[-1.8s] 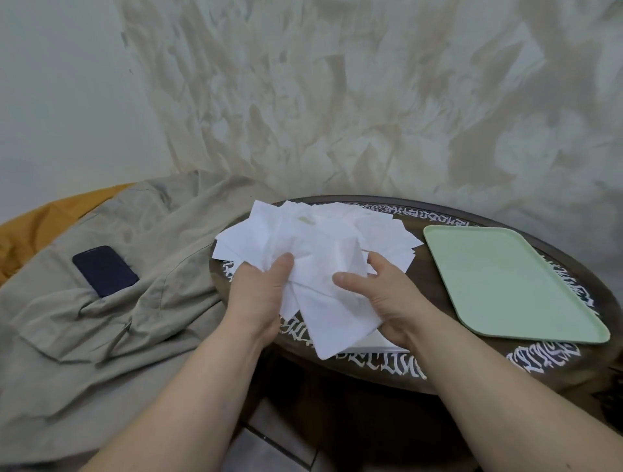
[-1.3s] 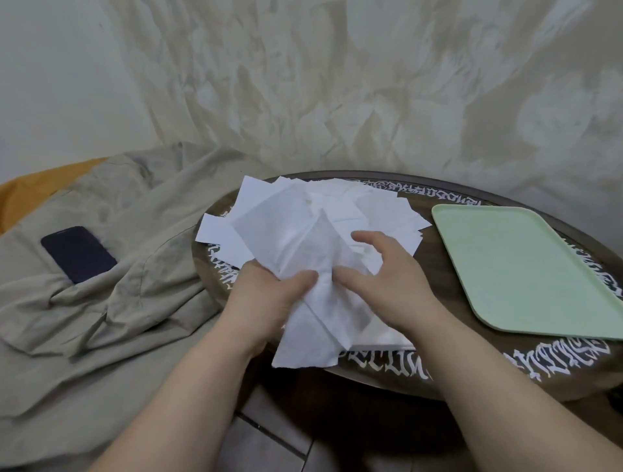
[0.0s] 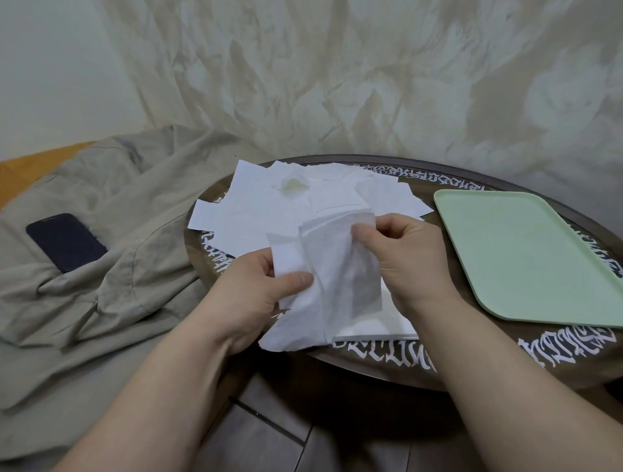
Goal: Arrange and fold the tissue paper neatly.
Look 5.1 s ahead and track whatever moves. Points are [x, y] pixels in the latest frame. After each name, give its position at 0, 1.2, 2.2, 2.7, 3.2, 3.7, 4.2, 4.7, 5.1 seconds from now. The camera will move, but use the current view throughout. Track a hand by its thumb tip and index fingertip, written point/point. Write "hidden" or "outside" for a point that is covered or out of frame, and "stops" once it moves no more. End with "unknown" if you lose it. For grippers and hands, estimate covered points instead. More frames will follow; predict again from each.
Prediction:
white tissue bunch: [321, 280] [309, 274] [301, 288] [302, 297] [302, 287] [309, 283] stops
left hand: [311, 284]/[315, 266] [312, 247]/[309, 220] [302, 268]/[303, 261] [310, 256]/[306, 265] [297, 251]/[299, 244] [311, 256]/[316, 237] [310, 244]/[329, 239] [308, 248]/[328, 240] [310, 250]/[327, 244]
right hand: [353, 228]/[355, 236] [332, 249]/[309, 227] [323, 244]/[314, 220] [319, 251]/[314, 235] [319, 239]/[331, 248] [319, 240]/[325, 257] stops

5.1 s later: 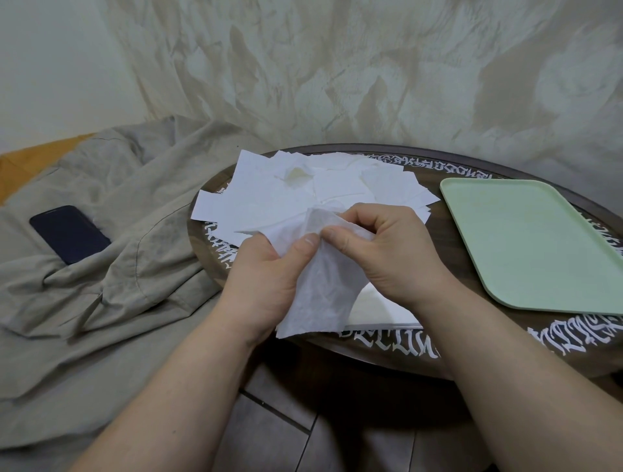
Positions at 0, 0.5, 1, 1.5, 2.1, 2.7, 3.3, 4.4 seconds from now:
white tissue bunch: [319, 274] [315, 274] [313, 274] [316, 272] [319, 273] [314, 273] [314, 248] [329, 270]
left hand: [317, 237]/[333, 231] [315, 236]/[332, 234] [313, 234]/[329, 236] [309, 234]/[330, 233] [319, 241]/[325, 230] [316, 235]/[326, 222] [286, 238]/[295, 232] [313, 233]/[332, 249]
right hand: [323, 229]/[331, 244] [326, 229]/[325, 217] [322, 225]/[328, 237] [328, 229]/[336, 236] [328, 225]/[334, 232] [319, 235]/[327, 234] [333, 236]/[339, 242] [336, 232]/[340, 233]

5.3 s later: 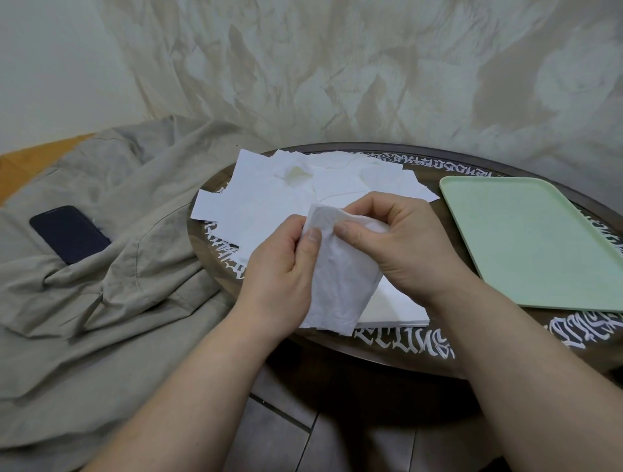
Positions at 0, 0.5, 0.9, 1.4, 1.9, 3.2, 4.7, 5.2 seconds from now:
white tissue bunch: [338, 270] [331, 263] [324, 262] [333, 233] [368, 277] [379, 291] [367, 295] [367, 295]
white tissue bunch: hidden hidden hidden hidden [346, 207] [346, 207] [346, 207] [322, 207]
left hand: [316, 224]/[323, 240] [310, 213]/[320, 232] [296, 211]/[313, 207] [287, 233]/[283, 234] [324, 286]/[319, 282] [348, 303]/[355, 286] [322, 215]/[324, 194] [302, 220]/[299, 194]
right hand: [331, 228]/[338, 228] [327, 227]/[341, 195] [317, 244]/[311, 233] [357, 251]/[354, 244] [413, 295]/[403, 264] [416, 302]/[409, 268] [357, 221]/[357, 182] [338, 202]/[341, 199]

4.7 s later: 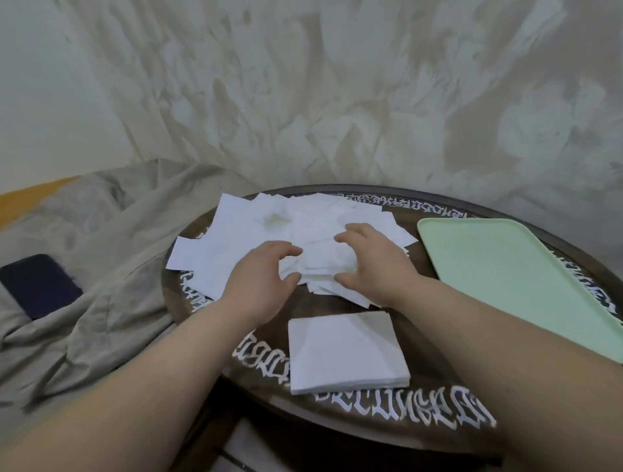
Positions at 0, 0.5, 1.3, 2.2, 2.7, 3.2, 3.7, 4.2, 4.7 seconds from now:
white tissue bunch: [321, 255] [302, 254] [293, 234] [260, 254] [248, 250] [234, 235] [230, 246] [272, 310] [289, 300]
left hand: [298, 269]/[300, 246] [280, 268]/[278, 241] [296, 188]/[295, 209] [249, 245]/[250, 232] [208, 251]/[214, 232] [208, 234]/[212, 220] [184, 247]/[185, 222] [244, 296]/[250, 279] [244, 285]/[250, 272]
right hand: [334, 273]/[333, 232] [317, 250]/[321, 246] [305, 235]/[299, 237] [344, 192]/[308, 235] [332, 193]/[333, 190] [324, 191]/[322, 202] [398, 199]/[383, 211] [316, 297]/[336, 318] [336, 272]/[337, 256]

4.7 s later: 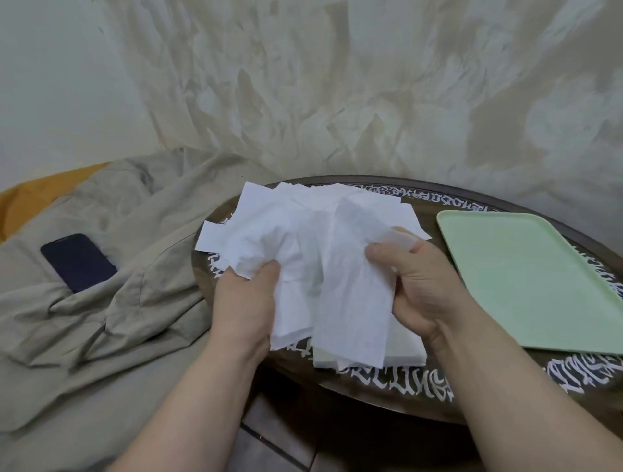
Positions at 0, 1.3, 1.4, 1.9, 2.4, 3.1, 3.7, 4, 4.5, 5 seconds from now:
white tissue bunch: [316, 277] [319, 290] [326, 296] [320, 293] [322, 293] [321, 295] [311, 289] [313, 290] [316, 290] [315, 300]
left hand: [275, 262]/[281, 250] [305, 264]/[302, 245] [307, 264]/[304, 244] [306, 265]/[308, 246] [308, 265]/[309, 246] [314, 271]/[314, 250] [300, 269]/[299, 252] [296, 280]/[305, 261] [320, 300]/[330, 290] [287, 282]/[300, 257]
right hand: [361, 253]/[363, 238] [340, 259]/[343, 252] [342, 255]/[353, 252] [325, 266]/[335, 266] [326, 263]/[337, 263] [324, 264]/[335, 265] [323, 268]/[323, 258] [346, 266]/[345, 270] [345, 264]/[339, 265] [351, 277]/[342, 280]

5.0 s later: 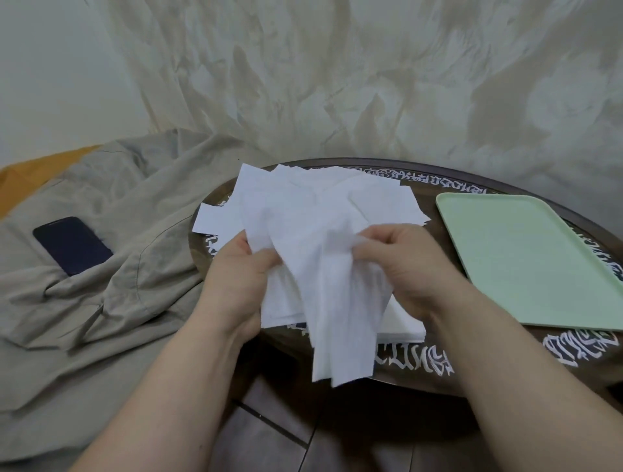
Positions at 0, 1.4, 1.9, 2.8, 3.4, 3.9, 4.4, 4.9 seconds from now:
white tissue bunch: [316, 277] [327, 281] [328, 282] [318, 275] [306, 261] [298, 265] [300, 292] [337, 254]
left hand: [288, 259]/[300, 235] [307, 244]/[330, 256] [312, 249]/[333, 258] [304, 250]/[323, 259] [282, 244]/[293, 233] [289, 237]/[307, 232] [310, 252]/[325, 249] [251, 221]/[271, 216]
right hand: [352, 254]/[343, 257] [339, 249]/[337, 245] [338, 249]/[335, 247] [323, 254]/[329, 257] [357, 253]/[349, 260] [338, 259]/[312, 256] [336, 285]/[316, 295] [387, 237]/[369, 237]

